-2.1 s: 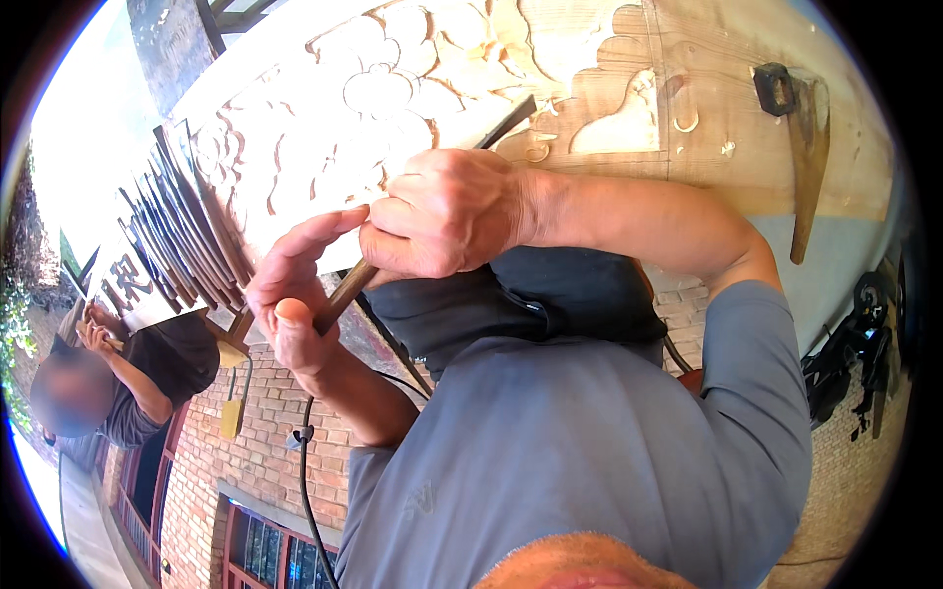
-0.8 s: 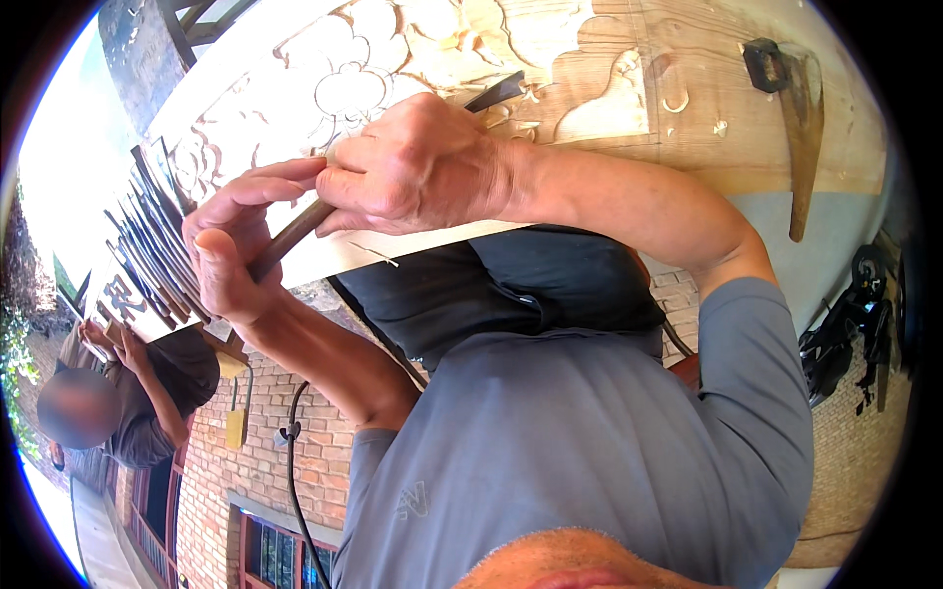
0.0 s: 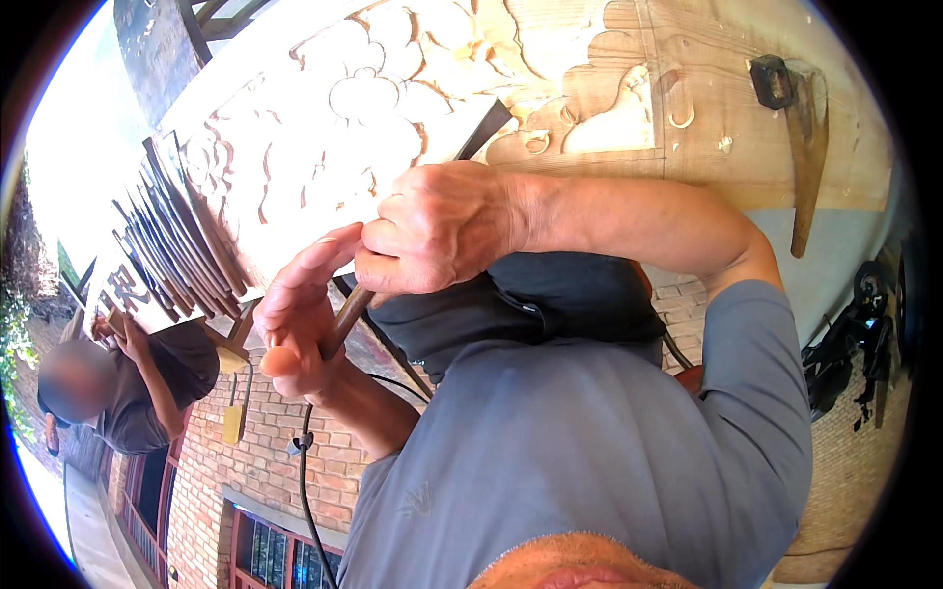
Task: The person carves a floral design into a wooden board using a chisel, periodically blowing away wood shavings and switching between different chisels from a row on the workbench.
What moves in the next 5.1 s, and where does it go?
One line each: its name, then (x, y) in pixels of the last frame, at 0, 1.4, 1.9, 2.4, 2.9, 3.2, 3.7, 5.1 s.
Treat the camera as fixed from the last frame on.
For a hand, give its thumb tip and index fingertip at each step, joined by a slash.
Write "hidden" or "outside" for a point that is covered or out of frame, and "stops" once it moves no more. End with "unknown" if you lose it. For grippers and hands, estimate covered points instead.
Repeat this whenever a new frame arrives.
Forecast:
wooden-handled flat chisel: (358, 300) (329, 237) (310, 200) (352, 282) (341, 267) (336, 256) (332, 236) (343, 266)
left hand: (259, 384)/(321, 242) (188, 285)/(301, 201) (167, 223)/(298, 154) (255, 365)/(320, 240) (209, 325)/(307, 228) (196, 304)/(306, 221) (191, 272)/(306, 203) (227, 303)/(312, 243)
right hand: (384, 287)/(396, 249) (343, 245)/(365, 202) (336, 209)/(366, 175) (383, 279)/(387, 239) (371, 278)/(381, 232) (367, 268)/(379, 222) (358, 253)/(373, 208) (363, 272)/(346, 233)

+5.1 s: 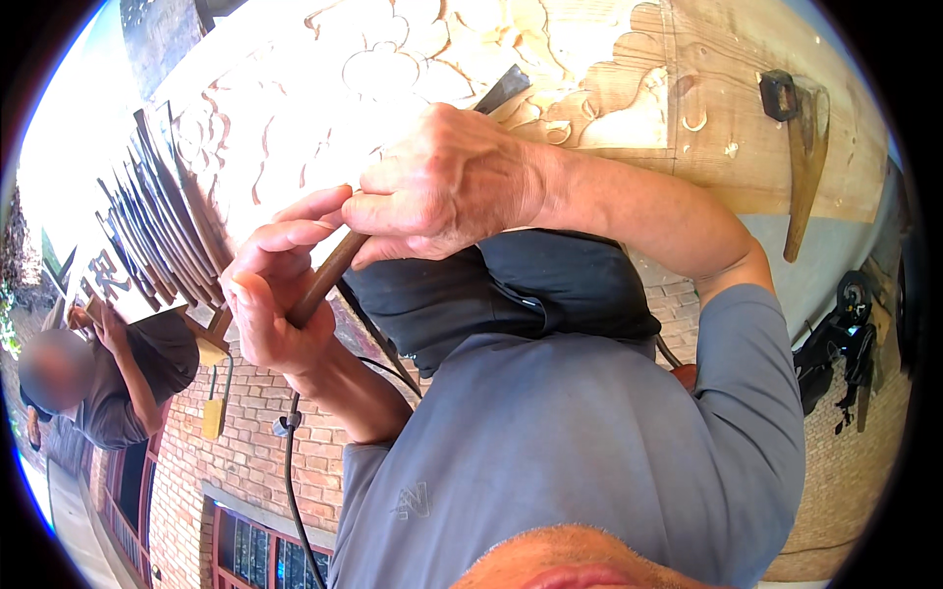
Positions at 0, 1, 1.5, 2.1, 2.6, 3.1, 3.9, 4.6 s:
wooden-handled flat chisel: (346, 250) (337, 221) (326, 169) (500, 273) (735, 117) (570, 118) (347, 258) (345, 300)
left hand: (217, 287)/(313, 224) (212, 277)/(302, 205) (184, 206)/(300, 150) (310, 135)/(315, 94) (642, 328)/(635, 294) (529, 249)/(447, 105) (360, 266)/(368, 171) (353, 289)/(381, 197)
right hand: (366, 258)/(351, 215) (354, 224)/(363, 185) (357, 171)/(376, 147) (507, 275)/(546, 232) (725, 123)/(738, 128) (569, 133)/(604, 104) (373, 260)/(384, 214) (377, 291)/(385, 241)

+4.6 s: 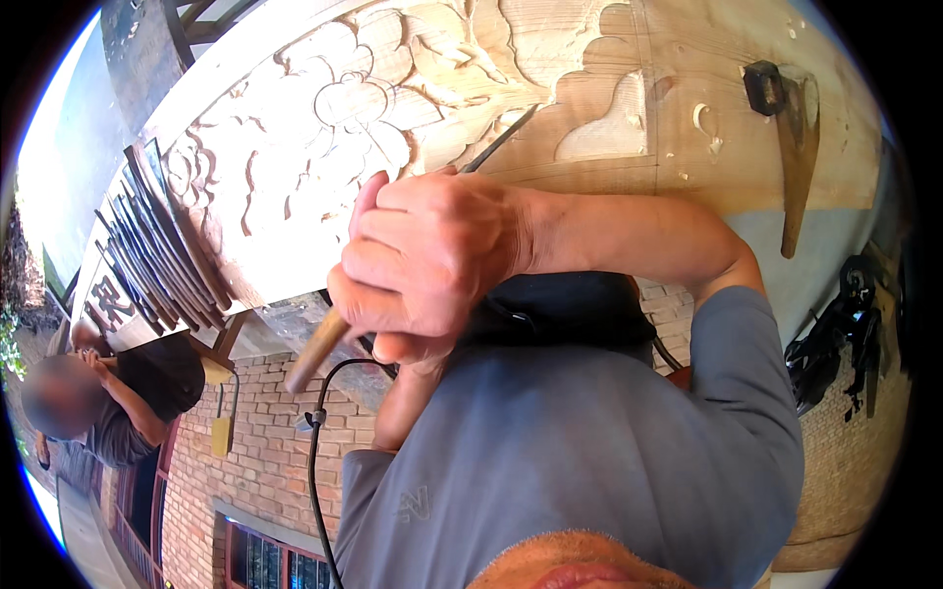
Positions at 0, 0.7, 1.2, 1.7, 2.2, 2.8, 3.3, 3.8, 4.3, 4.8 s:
wooden-handled flat chisel: (333, 327) (314, 269) (298, 237) (293, 207) (311, 272) (304, 242) (302, 229) (308, 219) (305, 214) (485, 206)
left hand: (341, 314)/(365, 223) (365, 286)/(374, 185) (353, 252)/(350, 158) (337, 231)/(355, 138) (353, 289)/(361, 195) (353, 255)/(355, 161) (349, 241)/(366, 153) (356, 240)/(377, 144) (353, 239)/(356, 136) (511, 299)/(456, 224)
right hand: (361, 318)/(365, 270) (343, 275)/(350, 227) (328, 257)/(341, 206) (320, 230)/(339, 180) (332, 289)/(353, 234) (327, 268)/(362, 214) (328, 244)/(348, 201) (335, 238)/(359, 195) (338, 239)/(363, 186) (487, 222)/(531, 187)

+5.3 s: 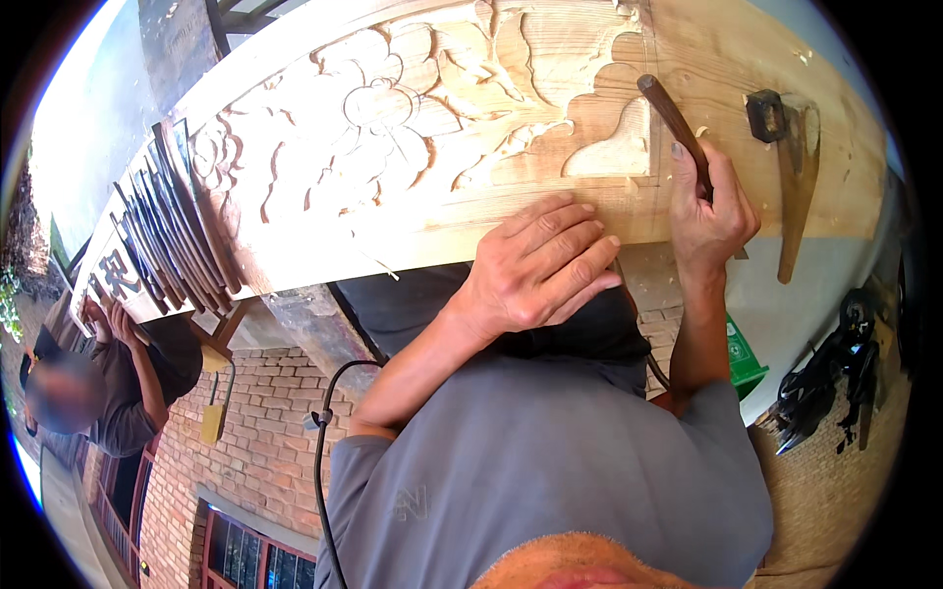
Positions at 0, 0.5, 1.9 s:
wooden-handled flat chisel: (690, 143) (342, 259) (333, 275)
left hand: (615, 276)/(610, 230) (369, 291)/(375, 152) (368, 306)/(399, 175)
right hand: (675, 147)/(694, 145) (371, 256)/(379, 228) (367, 276)/(381, 240)

